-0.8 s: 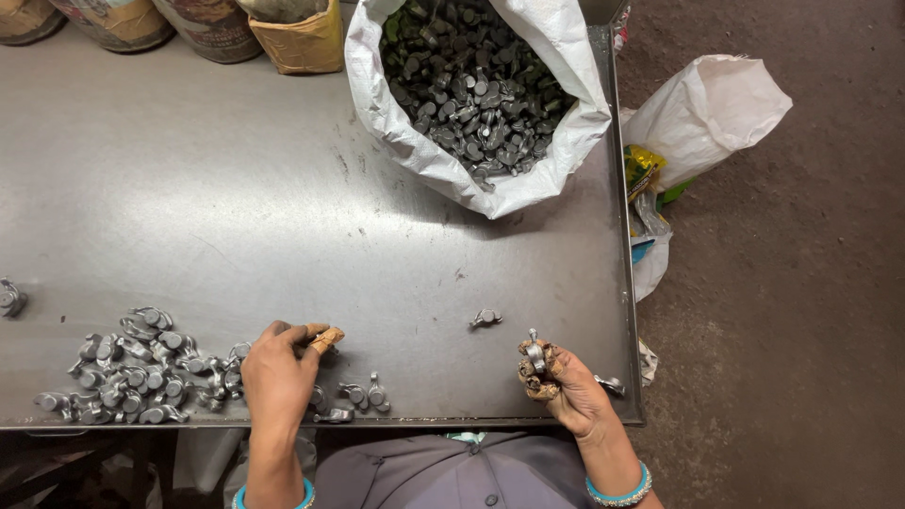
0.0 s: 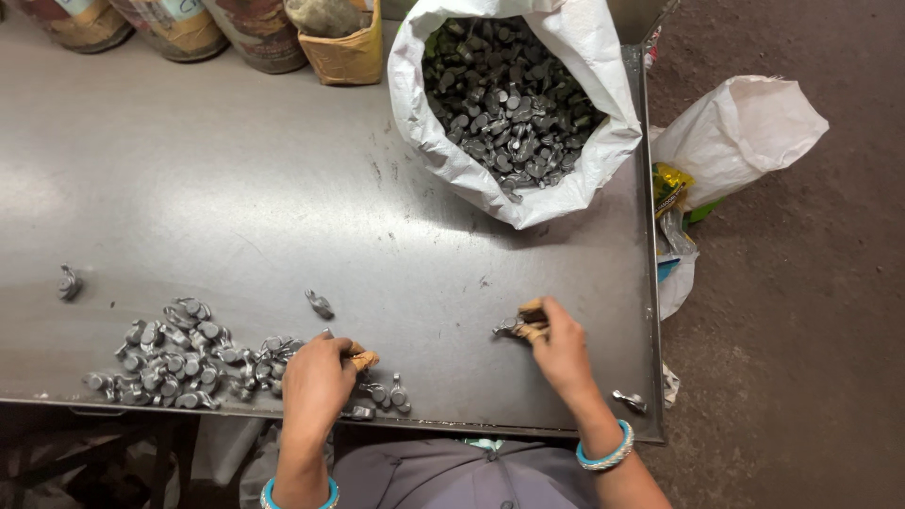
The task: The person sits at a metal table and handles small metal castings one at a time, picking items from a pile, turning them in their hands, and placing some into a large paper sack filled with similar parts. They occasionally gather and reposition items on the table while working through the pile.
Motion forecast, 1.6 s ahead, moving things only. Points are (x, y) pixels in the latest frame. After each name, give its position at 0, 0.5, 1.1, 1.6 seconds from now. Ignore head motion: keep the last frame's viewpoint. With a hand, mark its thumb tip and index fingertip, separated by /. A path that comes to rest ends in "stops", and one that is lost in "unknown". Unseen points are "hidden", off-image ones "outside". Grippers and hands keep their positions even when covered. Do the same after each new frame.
small metal casting: (508, 329) (523, 359) (493, 359) hidden
left hand: (353, 358)/(359, 347) (407, 346)/(385, 332) (474, 349)/(483, 345) (219, 364)/(120, 348)
right hand: (526, 329)/(527, 311) (536, 352)/(541, 338) (512, 358)/(503, 351) (523, 285)/(509, 231)

